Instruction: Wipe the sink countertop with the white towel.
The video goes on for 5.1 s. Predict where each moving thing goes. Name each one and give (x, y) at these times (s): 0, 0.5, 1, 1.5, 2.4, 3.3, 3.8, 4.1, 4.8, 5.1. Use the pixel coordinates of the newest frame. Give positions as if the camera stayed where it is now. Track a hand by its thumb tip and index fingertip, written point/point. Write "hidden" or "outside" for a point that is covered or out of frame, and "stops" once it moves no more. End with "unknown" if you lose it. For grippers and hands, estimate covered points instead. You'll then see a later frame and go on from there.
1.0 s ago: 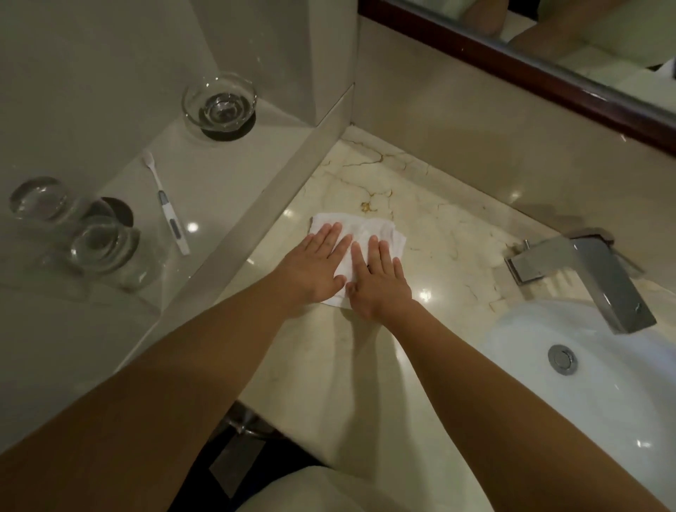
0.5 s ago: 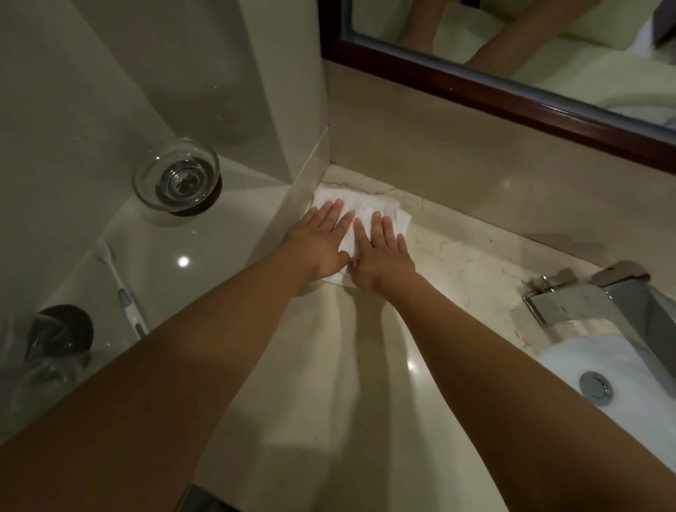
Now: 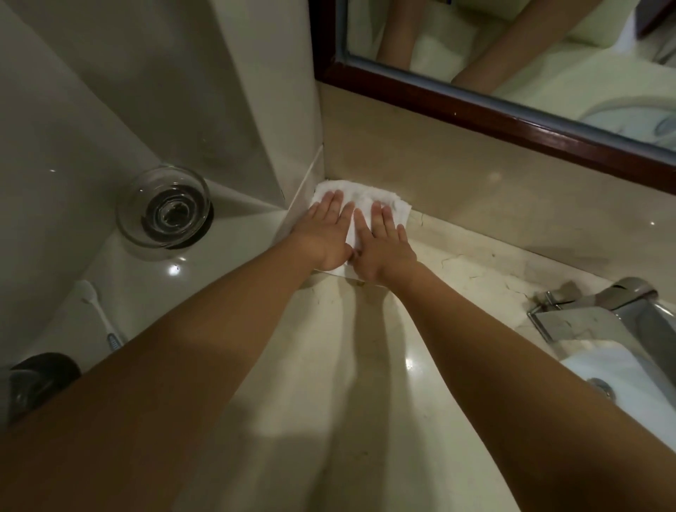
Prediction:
white folded towel: (357, 224) (364, 235) (418, 262) (459, 317) (474, 499) outside outside outside outside outside
left hand: (350, 243)/(348, 198) (349, 255)/(358, 212) (400, 282)/(416, 238) (438, 338)/(457, 293) outside/(465, 469) outside outside outside outside outside
right hand: (348, 246)/(361, 209) (368, 269)/(370, 223) (416, 301)/(426, 251) (453, 357)/(466, 306) outside/(480, 479) outside outside outside outside outside

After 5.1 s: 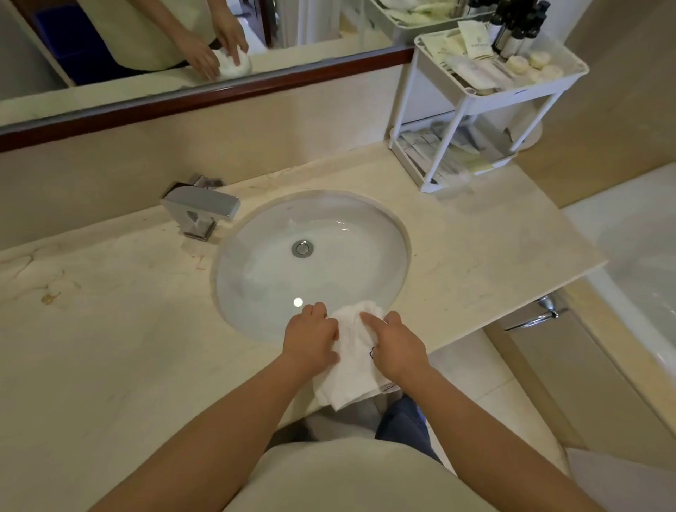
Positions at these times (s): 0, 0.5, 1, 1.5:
white folded towel: (354, 356) (416, 314) (500, 269) (550, 243)
left hand: (337, 351)/(334, 333) (406, 314)/(396, 297) (488, 267)/(480, 247) (530, 238)/(528, 219)
right hand: (376, 343)/(364, 309) (433, 303)/(416, 275) (520, 263)/(499, 238) (570, 238)/(553, 212)

